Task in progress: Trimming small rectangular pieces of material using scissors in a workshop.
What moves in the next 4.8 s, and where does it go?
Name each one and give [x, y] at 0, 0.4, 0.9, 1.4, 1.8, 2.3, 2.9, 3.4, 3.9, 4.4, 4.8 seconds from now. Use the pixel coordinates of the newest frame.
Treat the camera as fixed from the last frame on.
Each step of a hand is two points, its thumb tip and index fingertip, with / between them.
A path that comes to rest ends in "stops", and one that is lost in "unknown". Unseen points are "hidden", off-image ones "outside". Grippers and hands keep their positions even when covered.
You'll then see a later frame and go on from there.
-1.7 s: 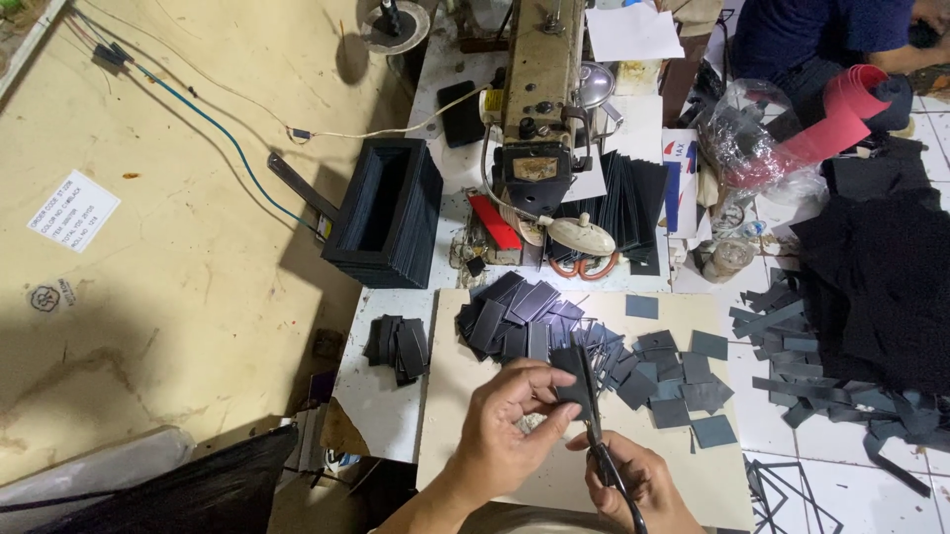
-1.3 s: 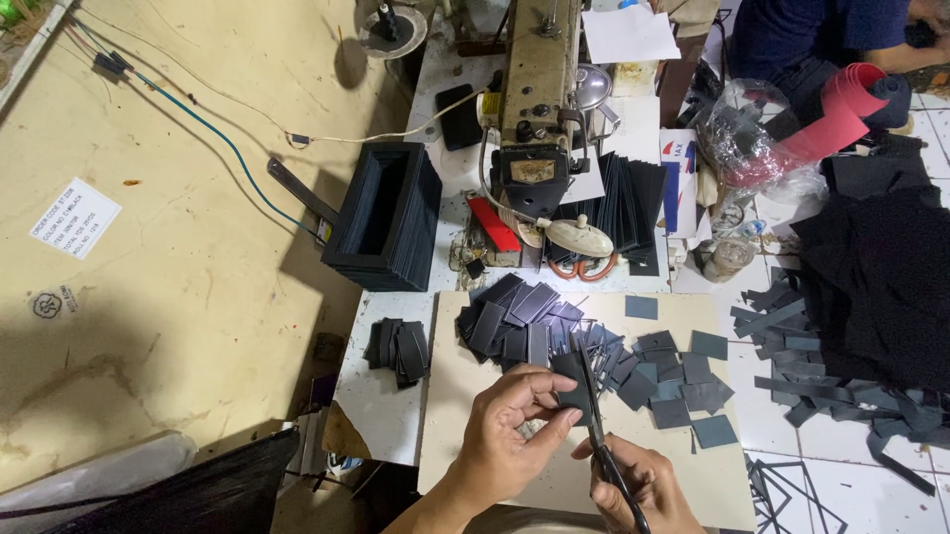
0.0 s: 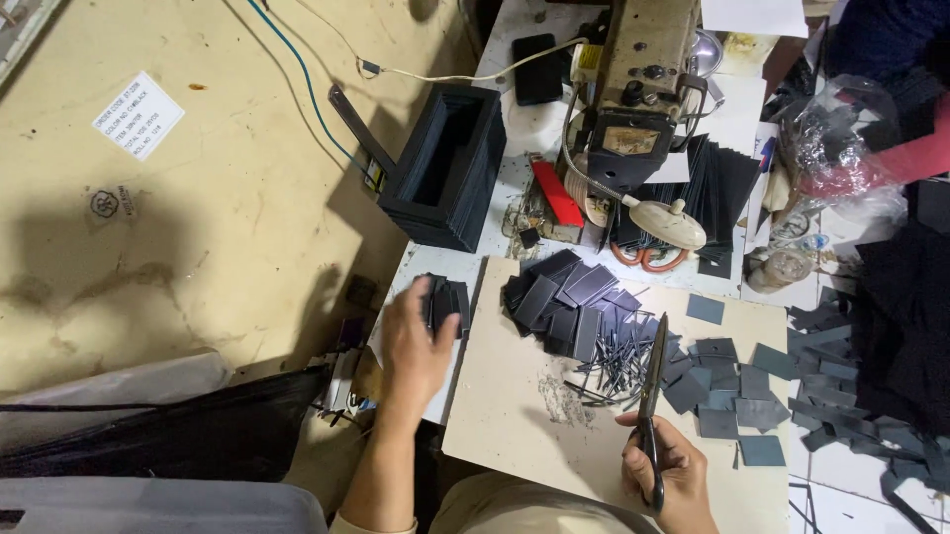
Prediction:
black scissors: [647, 415] [643, 417] [636, 422] [637, 426] [639, 428] [637, 431] [637, 438] [643, 430] [641, 435] [648, 438] [645, 442]
small dark rectangular piece: hidden [538, 298] [601, 326] [638, 337] [641, 340] [640, 340] [642, 345] [646, 355] [649, 358] [651, 371] [648, 373]
left hand: [456, 322]/[423, 281] [540, 308]/[529, 299] [603, 339]/[601, 317] [641, 369]/[639, 327] [641, 374]/[641, 332] [640, 373]/[640, 334] [645, 377]/[642, 337] [646, 385]/[646, 349] [648, 389]/[648, 352] [647, 401]/[649, 366] [646, 404]/[647, 369]
right hand: [623, 449]/[622, 421] [614, 453]/[619, 423] [638, 468]/[598, 425] [634, 483]/[600, 424] [640, 487]/[601, 426] [633, 474]/[602, 433] [622, 483]/[608, 442] [638, 481]/[607, 426] [627, 477]/[610, 437] [637, 483]/[613, 432] [629, 481]/[616, 442]

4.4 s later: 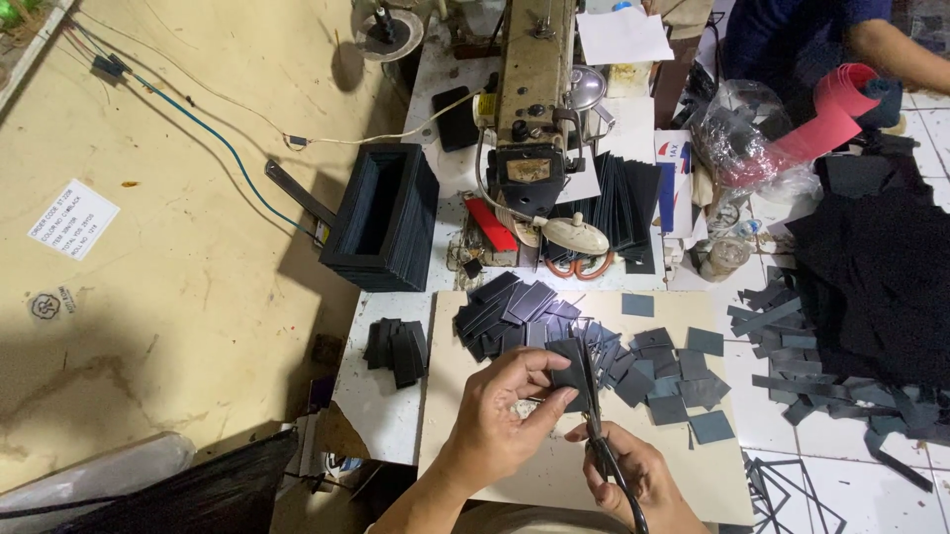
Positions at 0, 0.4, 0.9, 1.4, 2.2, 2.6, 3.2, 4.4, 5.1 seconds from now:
black scissors: [597, 438] [596, 442] [598, 437] [620, 424] [609, 418] [582, 437] [583, 438] [589, 442] [595, 443]
small dark rectangular piece: [568, 372] [566, 374] [573, 387] [566, 392] [548, 362] [546, 350] [552, 353] [559, 366] [565, 378]
left hand: [571, 401]/[564, 368] [570, 404]/[563, 371] [572, 417]/[570, 384] [568, 415]/[569, 385] [550, 384]/[544, 365] [548, 382]/[539, 351] [556, 387]/[545, 353] [567, 401]/[556, 369] [569, 411]/[563, 380]
right hand: [588, 483]/[568, 439] [584, 484]/[573, 449] [596, 478]/[572, 442] [601, 469]/[591, 432] [590, 462]/[579, 415] [584, 488]/[554, 441] [574, 491]/[556, 441] [579, 485]/[567, 448] [588, 488]/[569, 447]

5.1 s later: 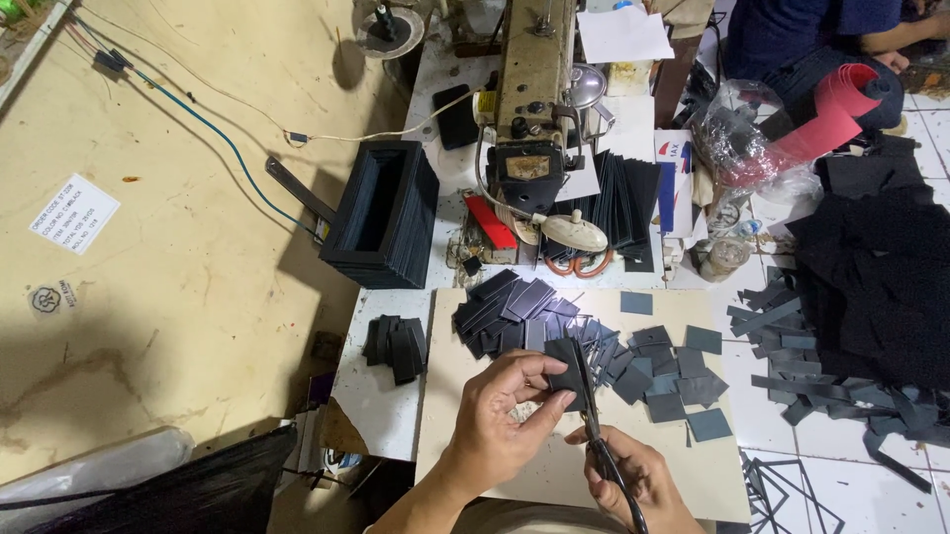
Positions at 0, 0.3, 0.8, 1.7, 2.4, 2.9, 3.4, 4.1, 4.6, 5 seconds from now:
black scissors: [594, 436] [594, 438] [597, 432] [607, 414] [605, 417] [596, 411] [586, 419] [588, 420] [589, 417] [595, 414]
small dark rectangular piece: [564, 371] [565, 373] [569, 380] [524, 359] [403, 349] stops
left hand: [568, 403]/[561, 371] [570, 404]/[561, 373] [573, 412]/[566, 381] [523, 385]/[509, 358] [532, 384]/[526, 367] [531, 380]/[528, 370] [527, 375]/[520, 361] [530, 373]/[523, 361] [535, 386]/[526, 369] [542, 399]/[533, 371]
right hand: [587, 480]/[569, 441] [584, 483]/[573, 447] [591, 475]/[574, 437] [589, 447]/[584, 422] [584, 462]/[590, 423] [576, 455]/[581, 418] [565, 463]/[568, 423] [566, 465]/[568, 423] [566, 461]/[570, 422] [570, 453]/[576, 415]

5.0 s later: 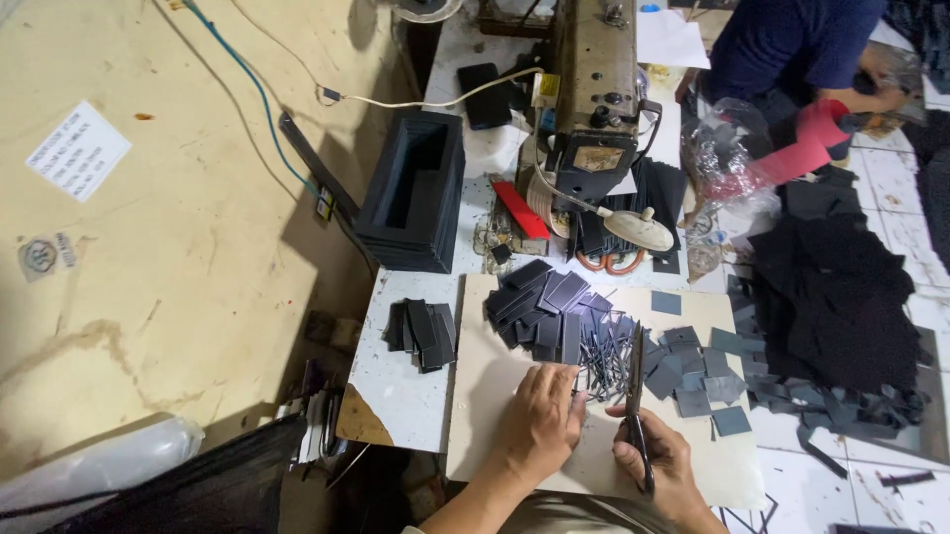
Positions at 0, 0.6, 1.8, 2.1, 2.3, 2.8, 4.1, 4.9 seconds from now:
small dark rectangular piece: hidden hidden [631, 310] [639, 312] [639, 313] [633, 313] [639, 323] [647, 334]
left hand: [581, 394]/[575, 367] [571, 362]/[568, 313] [634, 339]/[629, 296] [641, 344]/[636, 299] [641, 344]/[635, 300] [635, 344]/[628, 299] [643, 356]/[637, 309] [646, 365]/[644, 319]
right hand: [609, 448]/[611, 411] [617, 447]/[616, 416] [663, 441]/[615, 410] [648, 448]/[614, 408] [644, 450]/[611, 408] [648, 442]/[610, 415] [643, 444]/[615, 423] [651, 443]/[618, 421]

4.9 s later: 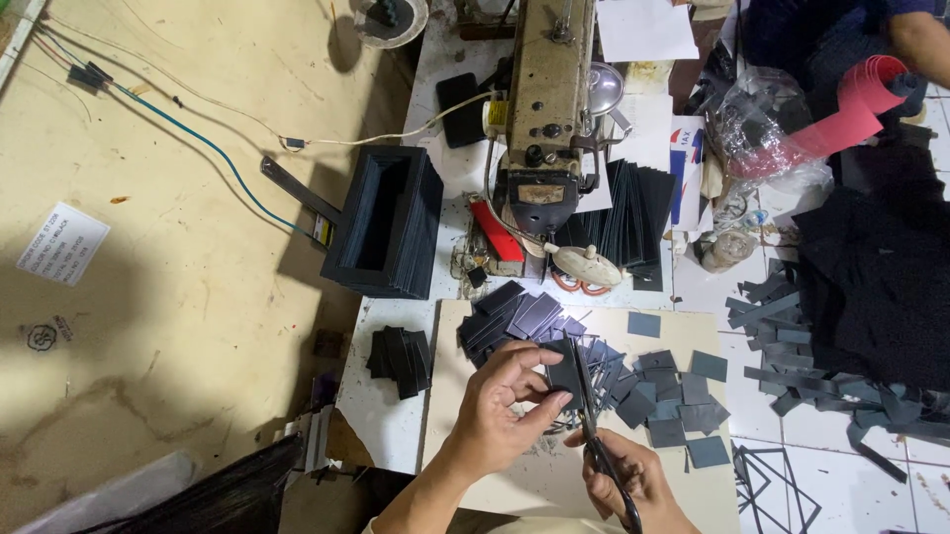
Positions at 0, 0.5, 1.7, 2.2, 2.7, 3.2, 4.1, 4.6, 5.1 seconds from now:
black scissors: [591, 436] [593, 432] [620, 388] [574, 435] [571, 435] [573, 435] [581, 436] [582, 434] [585, 441]
small dark rectangular piece: [563, 372] [568, 382] [556, 378] [532, 349] [534, 352] [533, 352] [545, 362] [549, 372] [550, 377]
left hand: [564, 403]/[556, 359] [568, 412]/[563, 370] [557, 399]/[520, 353] [536, 381]/[528, 352] [540, 387]/[531, 353] [541, 385]/[530, 354] [553, 397]/[544, 363] [553, 406]/[544, 374] [555, 410]/[548, 375]
right hand: [585, 474]/[569, 444] [592, 474]/[569, 439] [581, 415]/[590, 382] [576, 479]/[546, 438] [564, 483]/[546, 433] [567, 474]/[550, 441] [570, 476]/[561, 445] [578, 484]/[560, 440] [572, 483]/[565, 453]

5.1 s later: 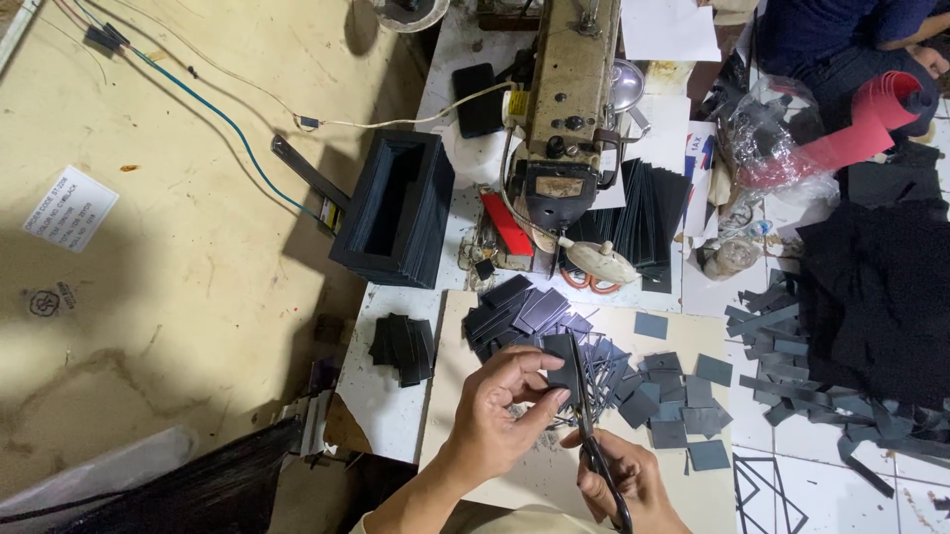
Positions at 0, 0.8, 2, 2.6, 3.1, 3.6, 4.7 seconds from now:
black scissors: [588, 435] [592, 437] [613, 419] [611, 418] [608, 419] [607, 419] [592, 425]
small dark rectangular piece: [561, 368] [568, 379] [409, 337] hidden hidden hidden hidden
small dark rectangular piece: hidden hidden hidden hidden [490, 271] [525, 295] [572, 341]
left hand: [564, 401]/[559, 366] [568, 414]/[565, 380] [397, 350]/[388, 330] [401, 318]/[401, 295] [506, 286]/[494, 276] [522, 305]/[509, 282] [573, 377]/[569, 343]
right hand: [574, 475]/[566, 446] [577, 473]/[569, 445] [600, 457]/[592, 430] [597, 455]/[591, 432] [593, 452]/[588, 427] [594, 454]/[586, 424] [587, 464]/[561, 418]

